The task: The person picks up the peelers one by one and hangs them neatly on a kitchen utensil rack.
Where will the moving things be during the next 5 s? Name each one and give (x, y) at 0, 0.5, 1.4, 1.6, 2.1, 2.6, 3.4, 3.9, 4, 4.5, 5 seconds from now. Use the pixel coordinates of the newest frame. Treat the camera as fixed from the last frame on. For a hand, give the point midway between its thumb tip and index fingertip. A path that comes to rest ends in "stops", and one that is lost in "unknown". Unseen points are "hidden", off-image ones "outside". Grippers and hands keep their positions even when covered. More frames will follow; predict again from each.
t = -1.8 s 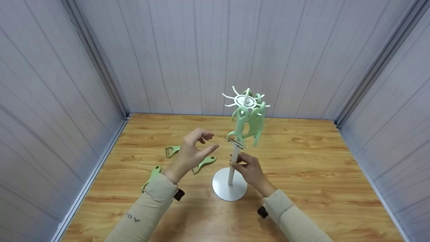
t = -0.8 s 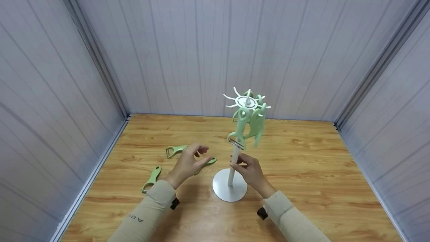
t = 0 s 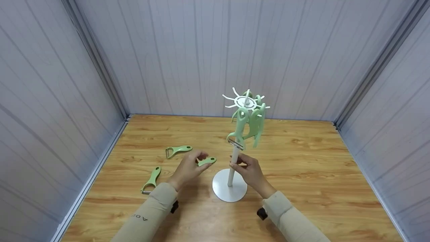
green peeler: (205, 162) (205, 162) (205, 162) (205, 162) (207, 163) (207, 164) (205, 157) (206, 152) (207, 150) (208, 144) (211, 140)
left hand: (208, 159) (208, 157) (207, 156) (206, 157) (205, 161) (202, 166) (203, 156) (206, 152) (206, 150) (207, 144) (210, 140)

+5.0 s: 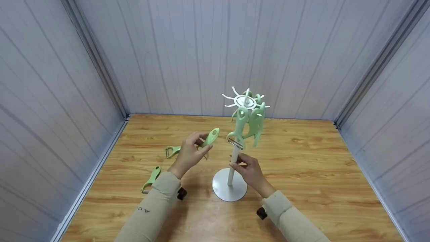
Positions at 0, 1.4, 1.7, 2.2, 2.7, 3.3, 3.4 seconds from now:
green peeler: (210, 140) (213, 126) (215, 123) (217, 119) (220, 118) (228, 119) (228, 119)
left hand: (210, 140) (213, 126) (214, 123) (216, 118) (220, 117) (227, 118) (227, 118)

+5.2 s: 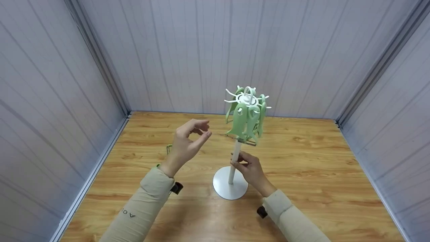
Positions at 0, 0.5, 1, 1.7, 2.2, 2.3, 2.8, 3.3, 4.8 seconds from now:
green peeler: (169, 149) (169, 149) (169, 149) (169, 149) (169, 149) (169, 149) (169, 149) (185, 143) (190, 149)
left hand: (208, 127) (201, 129) (196, 131) (192, 133) (185, 136) (184, 137) (182, 142) (181, 145) (185, 152)

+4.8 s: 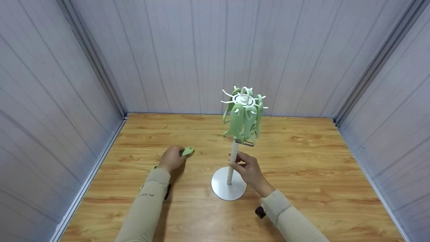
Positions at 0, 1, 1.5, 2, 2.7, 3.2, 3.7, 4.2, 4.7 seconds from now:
green peeler: (186, 152) (189, 144) (192, 141) (197, 138) (204, 134) (205, 130) (204, 127) (206, 123) (208, 121)
left hand: (183, 153) (187, 144) (191, 142) (196, 138) (203, 134) (204, 130) (204, 126) (206, 123) (207, 120)

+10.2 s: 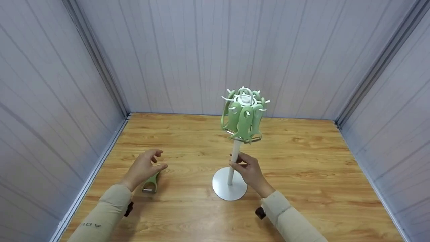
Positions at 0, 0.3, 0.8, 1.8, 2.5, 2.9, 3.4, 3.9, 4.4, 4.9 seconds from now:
green peeler: (151, 181) (151, 181) (154, 176) (155, 176) (163, 168) (166, 161) (172, 154) (179, 147) (183, 142) (188, 136)
left hand: (163, 157) (160, 162) (158, 167) (157, 178) (163, 168) (165, 160) (171, 154) (179, 148) (184, 143) (188, 136)

